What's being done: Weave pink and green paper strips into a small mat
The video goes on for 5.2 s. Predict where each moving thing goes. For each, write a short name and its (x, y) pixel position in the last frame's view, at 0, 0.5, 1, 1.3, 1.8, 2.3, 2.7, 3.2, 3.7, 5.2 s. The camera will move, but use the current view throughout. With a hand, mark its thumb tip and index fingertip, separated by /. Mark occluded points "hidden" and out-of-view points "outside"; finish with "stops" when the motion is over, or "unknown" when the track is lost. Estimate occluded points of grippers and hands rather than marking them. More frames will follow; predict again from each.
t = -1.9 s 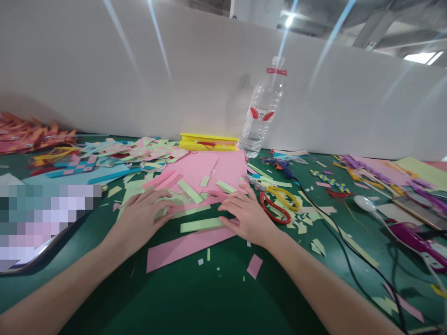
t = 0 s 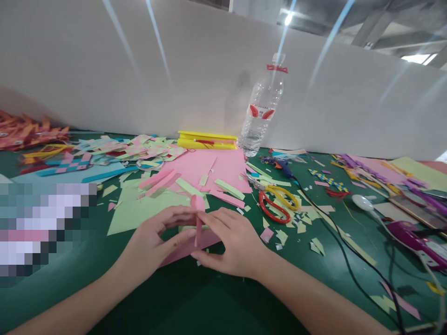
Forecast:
folded pink paper strip: (198, 221) (201, 216) (209, 222) (208, 227) (209, 223) (209, 223) (203, 217) (200, 216) (199, 216) (186, 201)
folded green paper strip: (201, 224) (201, 224) (201, 224) (201, 224) (201, 224) (201, 224) (201, 224) (201, 224) (201, 224) (217, 224)
left hand: (194, 228)/(196, 214) (192, 227)/(192, 206) (194, 227)/(196, 223) (193, 225)/(192, 223) (192, 223)/(190, 222) (190, 222)/(189, 223) (185, 216)/(183, 219) (184, 215)/(182, 216) (183, 214)/(182, 217) (167, 200)/(166, 200)
right hand: (192, 254)/(194, 217) (206, 230)/(208, 198) (211, 221)/(212, 213) (204, 234)/(206, 218) (208, 225)/(208, 222) (206, 226)/(207, 216) (212, 218)/(212, 219) (214, 215)/(213, 218) (214, 214)/(211, 217) (227, 204)/(220, 207)

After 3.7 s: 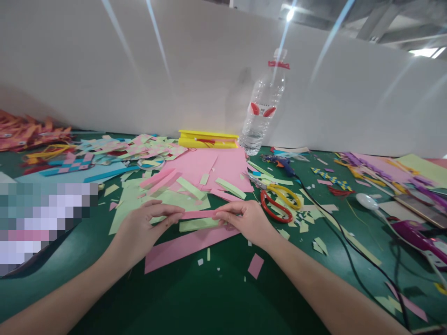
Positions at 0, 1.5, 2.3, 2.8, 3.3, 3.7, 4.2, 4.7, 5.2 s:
folded pink paper strip: (200, 215) (186, 200) (199, 222) (202, 232) (202, 234) (202, 233) (200, 223) (197, 211) (194, 208)
folded green paper strip: (198, 224) (218, 223) (230, 204) (225, 214) (226, 214) (225, 215) (216, 238) (215, 237) (218, 228)
left hand: (184, 213)/(183, 216) (168, 199)/(167, 199) (183, 215)/(182, 215) (187, 221)/(186, 220) (188, 223)/(188, 223) (188, 222)/(188, 221) (184, 216)/(182, 215) (180, 207)/(177, 210) (181, 209)/(178, 212)
right hand: (215, 213)/(212, 217) (228, 203)/(221, 206) (246, 181)/(249, 179) (237, 189)/(238, 185) (238, 188)/(239, 184) (235, 190)/(236, 186) (219, 210)/(216, 207) (230, 206)/(213, 205) (216, 209)/(209, 212)

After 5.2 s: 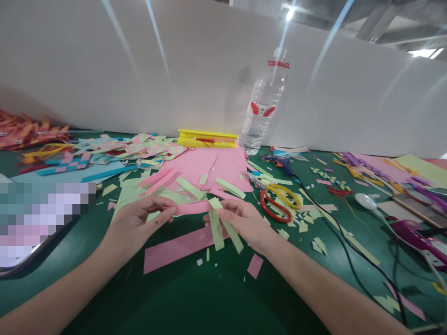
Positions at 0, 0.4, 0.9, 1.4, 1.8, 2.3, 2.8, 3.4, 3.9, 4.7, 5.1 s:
folded pink paper strip: (193, 208) (196, 208) (178, 270) (173, 256) (168, 263) (171, 271) (170, 277) (179, 281) (177, 281) (173, 272) (171, 273)
folded green paper strip: (217, 228) (230, 216) (204, 234) (212, 253) (213, 250) (216, 255) (214, 253) (204, 244) (207, 248) (220, 258) (220, 257)
left hand: (180, 209)/(176, 212) (182, 213)/(178, 218) (195, 228)/(195, 230) (196, 228)/(187, 244) (197, 233)/(190, 245) (200, 235)/(197, 246) (197, 231)/(197, 226) (199, 237)/(196, 243) (198, 238)/(197, 240) (200, 240)/(204, 227) (200, 240)/(206, 238)
right hand: (215, 209)/(208, 212) (221, 202)/(219, 204) (201, 236)/(204, 236) (195, 242)/(198, 244) (197, 235)/(194, 238) (194, 240)/(191, 244) (195, 237)/(195, 246) (198, 239)/(195, 246) (197, 244)/(194, 247) (198, 240)/(192, 242) (198, 238)/(194, 240)

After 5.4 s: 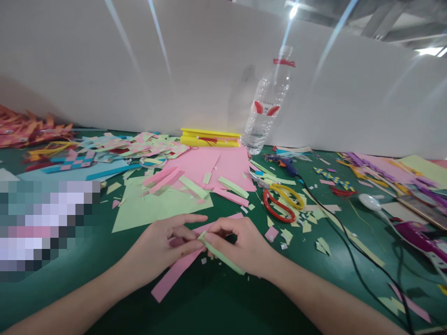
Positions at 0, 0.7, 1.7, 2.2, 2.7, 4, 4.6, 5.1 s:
folded pink paper strip: (176, 272) (175, 277) (179, 262) (194, 292) (216, 211) (214, 228) (212, 224) (207, 225)
folded green paper strip: (222, 256) (227, 268) (216, 235) (218, 251) (208, 242) (180, 260) (180, 256) (170, 248)
folded green paper strip: (233, 187) (233, 187) (233, 187) (233, 187) (233, 187) (232, 188) (249, 174) (236, 180)
left hand: (205, 240)/(209, 225) (206, 248)/(198, 252) (198, 226)/(195, 238) (202, 243)/(211, 240) (194, 223)/(193, 228) (196, 221)/(192, 234) (193, 220)/(190, 231) (191, 212)/(187, 224)
right hand: (205, 238)/(202, 245) (201, 246)/(199, 242) (207, 229)/(205, 232) (207, 247)/(208, 251) (236, 204)/(209, 214) (243, 195)/(236, 186) (247, 189)/(239, 186) (240, 188)/(238, 182)

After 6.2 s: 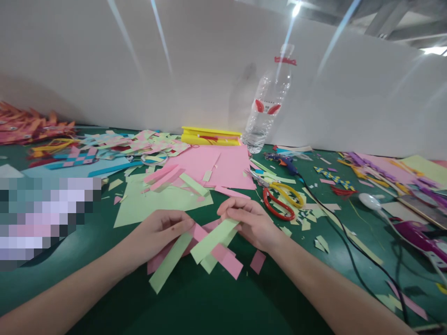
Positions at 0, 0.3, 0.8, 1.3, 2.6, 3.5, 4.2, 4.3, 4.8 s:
folded pink paper strip: (218, 251) (222, 255) (225, 254) (215, 209) (222, 202) (221, 205) (219, 214) stops
folded green paper strip: (171, 262) (172, 268) (174, 270) (176, 243) (204, 238) (208, 249) (205, 256) (205, 259) (203, 265)
folded green paper strip: (213, 240) (206, 254) (209, 258) (209, 224) (212, 236) (220, 243) (217, 250) (216, 250) (214, 256)
left hand: (200, 220)/(191, 240) (203, 224)/(194, 246) (202, 225)/(194, 245) (184, 200)/(183, 212) (199, 216)/(195, 222) (202, 222)/(197, 224) (200, 224)/(198, 233) (201, 224)/(197, 234) (202, 226)/(203, 226)
right hand: (226, 210)/(220, 214) (214, 227)/(207, 224) (206, 241)/(201, 215) (239, 190)/(212, 195) (202, 233)/(205, 230) (205, 220)/(204, 226) (201, 233)/(204, 237) (204, 225)/(206, 236) (205, 224)/(204, 231)

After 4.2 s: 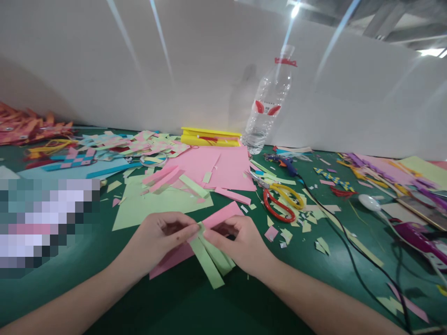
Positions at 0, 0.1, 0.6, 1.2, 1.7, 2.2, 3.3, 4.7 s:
folded pink paper strip: (220, 217) (221, 218) (221, 220) (221, 219) (221, 218) (224, 222) (201, 192) (205, 223)
folded green paper strip: (206, 261) (205, 263) (204, 270) (204, 269) (203, 271) (204, 268) (182, 233) (160, 245)
folded green paper strip: (218, 254) (217, 254) (215, 260) (216, 260) (215, 262) (216, 263) (193, 227) (174, 241)
folded green paper strip: (193, 186) (193, 186) (193, 186) (193, 186) (193, 186) (193, 186) (193, 186) (196, 171)
left hand: (201, 228)/(198, 236) (201, 227)/(198, 237) (202, 229)/(203, 230) (201, 230)/(204, 230) (201, 230)/(203, 231) (201, 231)/(204, 231) (181, 199)/(178, 208) (186, 208)/(181, 218)
right hand: (202, 237)/(204, 240) (204, 229)/(207, 240) (206, 227)/(204, 235) (206, 226)/(203, 231) (205, 231)/(204, 233) (203, 233)/(203, 235) (213, 222)/(211, 241) (212, 179)/(209, 188)

